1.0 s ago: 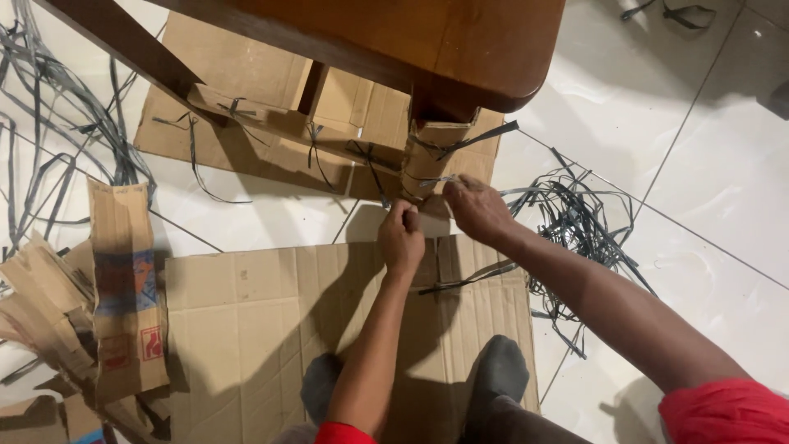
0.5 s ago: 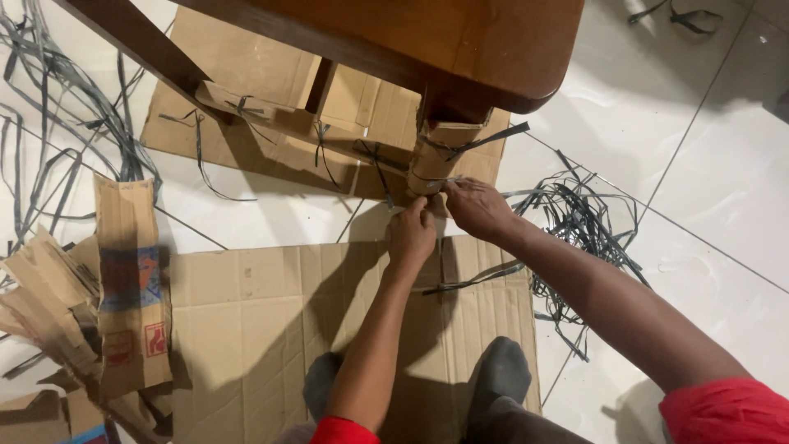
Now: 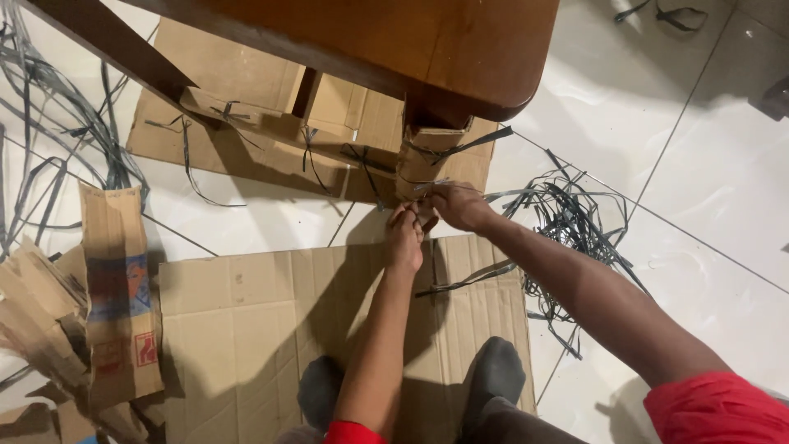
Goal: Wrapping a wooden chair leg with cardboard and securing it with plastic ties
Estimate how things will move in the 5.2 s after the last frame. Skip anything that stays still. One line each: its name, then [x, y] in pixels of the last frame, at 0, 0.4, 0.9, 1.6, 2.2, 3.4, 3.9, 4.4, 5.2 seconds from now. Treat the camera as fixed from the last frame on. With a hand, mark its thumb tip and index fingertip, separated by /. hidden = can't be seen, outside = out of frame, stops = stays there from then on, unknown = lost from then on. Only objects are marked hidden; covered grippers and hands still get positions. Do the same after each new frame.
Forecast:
left hand: [412, 216]/[420, 212] [419, 213]/[425, 218] [417, 221]/[420, 212] [422, 222]/[430, 212] [421, 220]/[426, 213] [439, 194]/[429, 198] [440, 201]/[432, 194] [441, 201]/[435, 192] [414, 210]/[413, 203]
right hand: [428, 200]/[429, 205] [427, 194]/[431, 197] [431, 192]/[430, 188] [432, 201]/[425, 197] [430, 203]/[422, 199] [420, 216]/[422, 210] [420, 206]/[418, 207] [434, 205]/[425, 209] [419, 203]/[421, 199]

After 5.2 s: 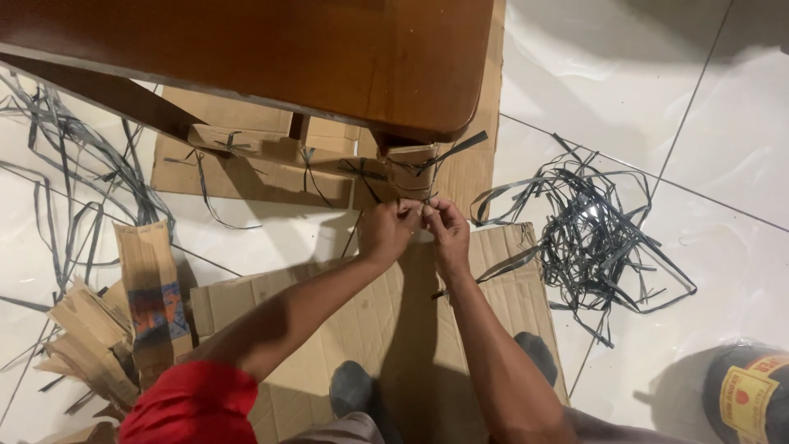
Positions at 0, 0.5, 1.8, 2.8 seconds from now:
left hand: [420, 215]/[419, 208] [422, 207]/[423, 206] [419, 206]/[417, 210] [369, 200]/[359, 190]
right hand: [426, 207]/[428, 203] [430, 209]/[432, 203] [443, 201]/[445, 209] [460, 168]/[457, 170]

